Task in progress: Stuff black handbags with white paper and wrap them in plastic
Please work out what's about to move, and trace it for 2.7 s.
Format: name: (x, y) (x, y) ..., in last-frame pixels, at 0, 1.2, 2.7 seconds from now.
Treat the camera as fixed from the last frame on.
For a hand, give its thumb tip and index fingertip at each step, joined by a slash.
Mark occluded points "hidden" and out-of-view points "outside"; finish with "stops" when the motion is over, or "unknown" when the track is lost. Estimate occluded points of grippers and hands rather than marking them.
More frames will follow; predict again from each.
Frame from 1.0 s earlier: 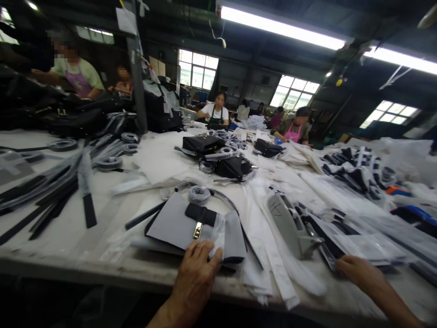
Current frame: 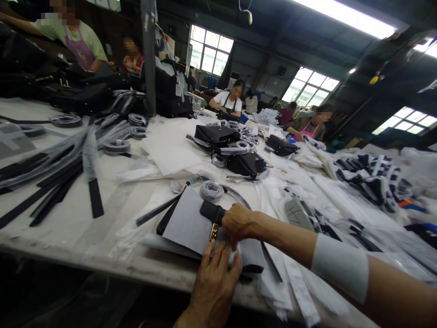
black handbag with gold clasp and paper-covered flap: (207, 230) (199, 233) (225, 240)
translucent plastic strip: (232, 246) (250, 238) (253, 242)
left hand: (236, 271)/(241, 256) (177, 255)/(194, 235) (186, 272)/(200, 262)
right hand: (233, 249)/(232, 235) (210, 235)/(206, 223) (207, 271)/(199, 255)

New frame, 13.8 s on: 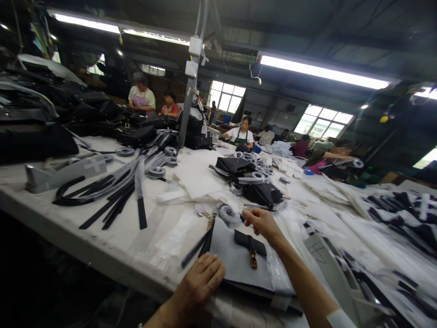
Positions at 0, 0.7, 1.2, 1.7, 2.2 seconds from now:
translucent plastic strip: (236, 221) (234, 220) (237, 213) (229, 257) (229, 272)
left hand: (216, 285)/(225, 270) (215, 284)/(225, 270) (216, 283)/(226, 269) (210, 276)/(223, 257) (218, 283)/(227, 276)
right hand: (241, 213)/(247, 223) (235, 211)/(237, 213) (233, 222)/(237, 223) (233, 269)/(227, 268) (239, 311)/(231, 302)

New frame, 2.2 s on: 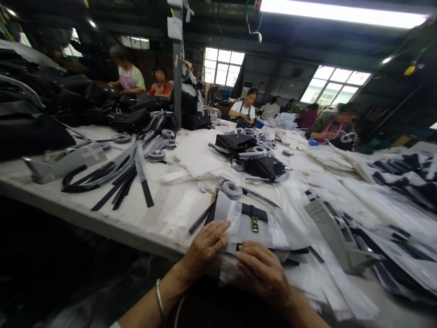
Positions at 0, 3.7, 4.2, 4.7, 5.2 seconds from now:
translucent plastic strip: (231, 235) hidden (223, 218) (233, 224) (234, 228)
right hand: (241, 264)/(233, 258) (115, 166)/(103, 172) (143, 178)/(135, 175) (238, 256)/(227, 244) (241, 256)/(230, 256)

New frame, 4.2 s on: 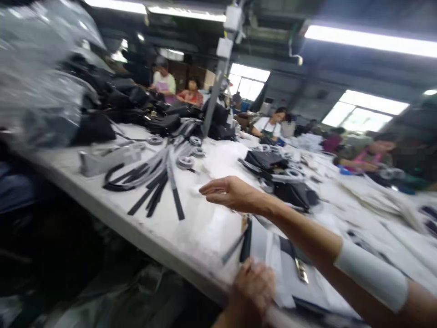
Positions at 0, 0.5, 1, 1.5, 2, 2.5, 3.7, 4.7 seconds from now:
translucent plastic strip: (274, 264) (293, 280) (295, 286) (295, 289) (292, 278) (287, 270) (285, 270) (284, 273)
left hand: (287, 308)/(289, 298) (281, 305)/(298, 302) (284, 304)/(295, 306) (291, 307)/(295, 309) (293, 312)/(295, 308) (287, 286)/(288, 288) (281, 312)/(295, 301) (278, 316)/(296, 302)
right hand: (208, 199)/(199, 193) outside/(294, 311) outside outside (299, 298)/(300, 313) (286, 284)/(287, 291) outside outside

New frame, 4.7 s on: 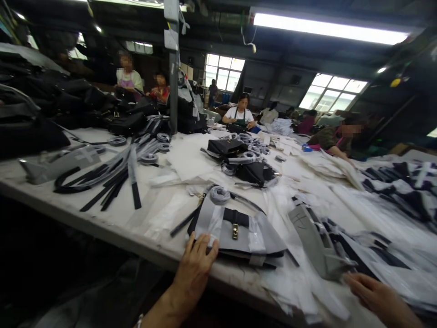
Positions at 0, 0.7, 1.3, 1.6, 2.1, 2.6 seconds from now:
left hand: (204, 255)/(219, 242) (209, 255)/(219, 241) (212, 253)/(218, 242) (216, 238)/(218, 228) (214, 226)/(215, 226) (215, 222)/(216, 223)
right hand: (333, 268)/(334, 280) (216, 238)/(215, 234) (208, 228)/(210, 199) (231, 207)/(228, 193) (252, 244)/(252, 223) (253, 244)/(254, 225)

